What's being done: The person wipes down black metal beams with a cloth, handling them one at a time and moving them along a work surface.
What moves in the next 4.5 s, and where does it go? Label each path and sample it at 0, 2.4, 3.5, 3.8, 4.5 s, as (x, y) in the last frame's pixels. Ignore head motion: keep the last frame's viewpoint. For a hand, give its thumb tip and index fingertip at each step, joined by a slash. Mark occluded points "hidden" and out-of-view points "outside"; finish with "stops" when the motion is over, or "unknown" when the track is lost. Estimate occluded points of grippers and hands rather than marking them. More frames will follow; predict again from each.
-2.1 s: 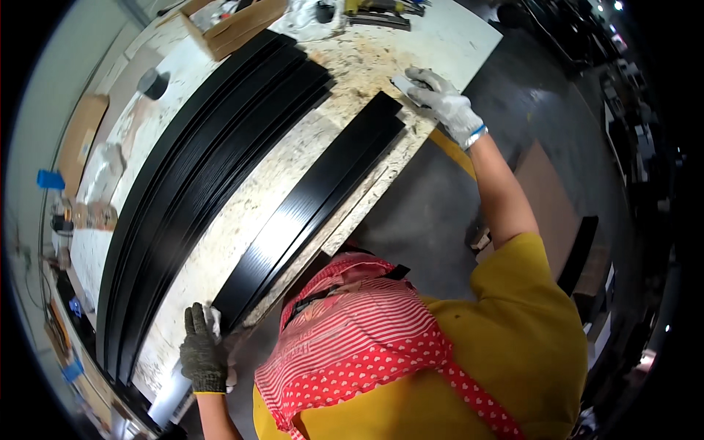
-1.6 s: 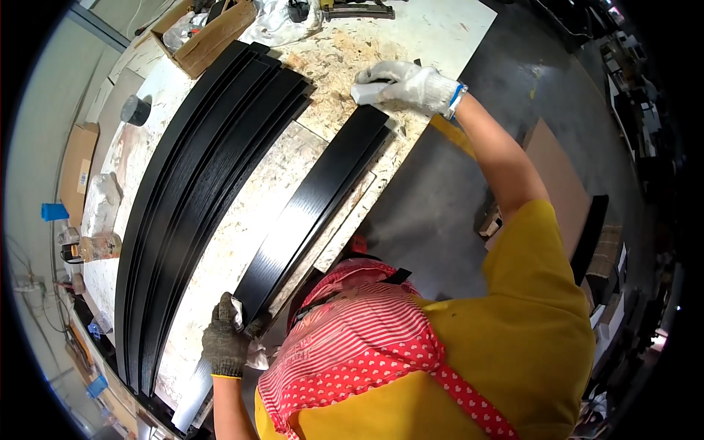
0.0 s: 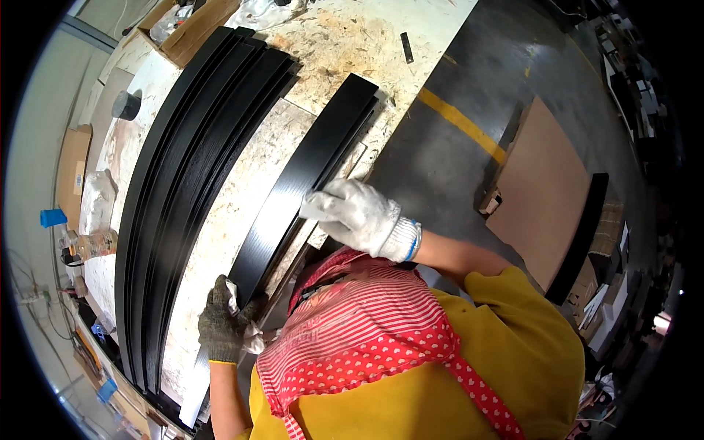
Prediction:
white cloth rag: (252, 335) (222, 396) (207, 425) (206, 418) (200, 423)
small white sanding block: (313, 206) (254, 279) (209, 375) (205, 378) (194, 416)
long black beam: (259, 251) (224, 297) (214, 316) (206, 344) (195, 384)
left hand: (257, 304)/(220, 277) (210, 384)/(184, 370) (198, 411)/(176, 398) (198, 407)/(176, 395) (197, 416)/(177, 401)
right hand: (323, 205)/(324, 202) (259, 286)/(258, 287) (216, 377)/(207, 373) (212, 380)/(204, 378) (201, 419)/(193, 414)

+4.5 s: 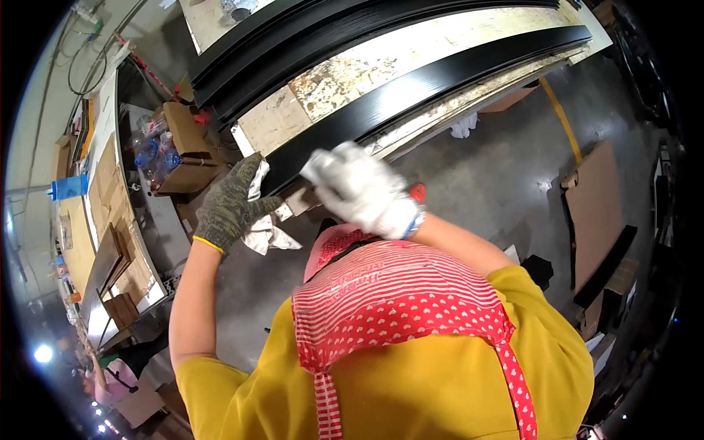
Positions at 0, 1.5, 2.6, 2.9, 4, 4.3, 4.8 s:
white cloth rag: (265, 229) (333, 181) (388, 191) (399, 174) (534, 73) (531, 77) (527, 58)
small white sanding block: (316, 169) (230, 140) (376, 76) (505, 34) (548, 27) (575, 27) (587, 31)
long black beam: (418, 88) (398, 97) (474, 59) (484, 59) (544, 41) (551, 39) (559, 39)
left hand: (277, 205)/(257, 157) (339, 196)/(321, 157) (396, 154)/(379, 121) (412, 127)/(389, 104) (530, 67)/(529, 48) (527, 71)/(518, 49) (532, 64)/(519, 46)
right hand: (326, 186)/(322, 163) (244, 151)/(241, 147) (395, 86)/(386, 82) (500, 36)/(498, 35) (549, 27)/(545, 27) (577, 29)/(575, 27) (590, 35)/(589, 32)

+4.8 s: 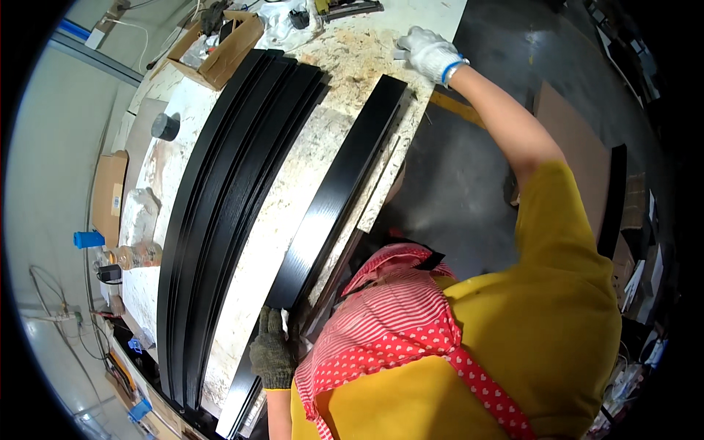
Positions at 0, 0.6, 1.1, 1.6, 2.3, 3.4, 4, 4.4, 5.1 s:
white cloth rag: (285, 322) (279, 323) (295, 344) (226, 298) (162, 276) (160, 307) (232, 344) (239, 348) (282, 284)
small white sanding block: (401, 53) (386, 56) (364, 60) (332, 97) (322, 103) (287, 111) (240, 228) (258, 220) (415, 60)
long black beam: (176, 236) (176, 236) (176, 236) (176, 236) (190, 239) (197, 251) (272, 281) (286, 283) (301, 251)
left hand: (292, 325)/(273, 308) (288, 323)/(268, 311) (296, 323)/(256, 311) (180, 310)/(175, 307) (165, 291)/(153, 283) (179, 325)/(155, 306) (253, 360)/(225, 343) (234, 367)/(220, 356) (302, 290)/(269, 262)
right hand: (409, 57)/(406, 49) (386, 60)/(387, 48) (369, 62)/(369, 56) (339, 99)/(334, 88) (325, 110)/(326, 102) (301, 125)/(303, 98) (247, 234)/(250, 213) (262, 231)/(265, 214) (420, 71)/(410, 51)

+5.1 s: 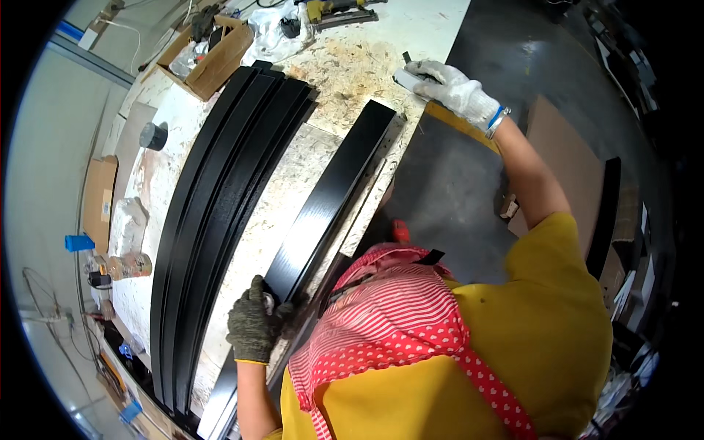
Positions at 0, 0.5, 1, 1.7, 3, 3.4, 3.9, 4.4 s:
white cloth rag: (268, 302) (266, 309) (264, 309) (268, 303) (273, 293) (273, 292) (273, 290) (248, 346)
small white sanding block: (407, 79) (388, 105) (398, 124) (385, 146) (359, 186) (345, 204) (321, 261) (321, 245)
long black beam: (289, 264) (296, 253) (296, 252) (293, 259) (285, 267) (285, 269) (280, 275) (273, 290)
left hand: (288, 309)/(256, 281) (284, 316)/(255, 287) (283, 316)/(255, 284) (287, 309)/(257, 281) (290, 300)/(258, 270) (290, 298)/(257, 269) (291, 296)/(258, 268) (264, 352)/(234, 324)
right hand: (411, 91)/(402, 69) (402, 108)/(386, 99) (401, 144)/(398, 120) (388, 164)/(386, 139) (365, 204)/(361, 180) (353, 214)/(348, 211) (331, 261)/(325, 253) (336, 255)/(328, 247)

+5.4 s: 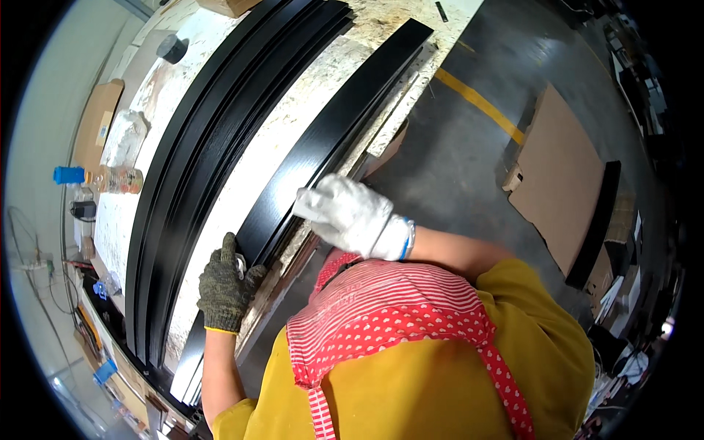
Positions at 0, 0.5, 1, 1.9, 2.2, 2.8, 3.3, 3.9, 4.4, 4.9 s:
white cloth rag: (241, 265) (242, 256) (251, 250) (210, 331) (211, 332) (199, 346) (197, 372) stops
small white sanding block: (308, 205) (347, 149) (346, 145) (281, 228) (260, 282) (254, 272) (252, 288) (252, 282) (220, 342) (209, 359)
long black beam: (269, 214) (267, 210) (263, 217) (246, 247) (250, 249) (229, 279) (233, 281) (234, 268) (224, 286) (213, 316)
left hand: (258, 271)/(227, 237) (261, 259)/(226, 231) (269, 253)/(234, 226) (223, 335)/(196, 309) (224, 336)/(197, 311) (210, 351)/(183, 329) (206, 375)/(182, 355) (204, 374)/(180, 355) (206, 372)/(182, 353) (206, 378)/(183, 357)
right hand: (322, 206)/(317, 200) (342, 182)/(339, 158) (335, 175)/(338, 143) (289, 243)/(290, 244) (274, 281)/(261, 272) (265, 288)/(262, 285) (259, 300)/(248, 286) (257, 291)/(251, 285) (231, 344)/(224, 339) (220, 363)/(214, 360)

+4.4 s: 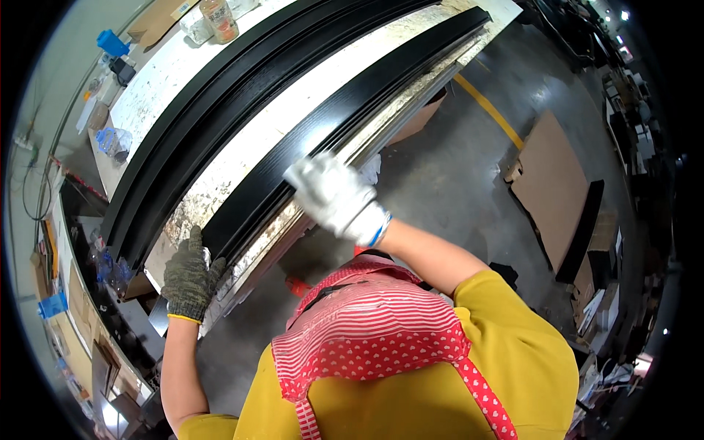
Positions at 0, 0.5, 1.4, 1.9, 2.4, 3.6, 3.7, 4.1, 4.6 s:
white cloth rag: (207, 258) (207, 264) (176, 303) (160, 320) (166, 329) (171, 320) stops
small white sanding block: (298, 175) (262, 208) (225, 259) (229, 237) (216, 259) (174, 321) (175, 324) (176, 340) (169, 337)
long black beam: (313, 126) (293, 149) (268, 177) (264, 178) (244, 202) (210, 247) stops
left hand: (220, 264)/(193, 228) (217, 275)/(191, 238) (187, 307)/(165, 278) (176, 325)/(153, 296) (178, 327)/(156, 299) (178, 319)/(161, 292) stops
right hand: (313, 180)/(309, 168) (277, 216)/(276, 203) (240, 272)/(233, 259) (244, 252)/(232, 244) (221, 276)/(219, 271) (181, 332)/(174, 319) (182, 337)/(173, 323) (186, 348)/(171, 335) (177, 343)/(169, 334)

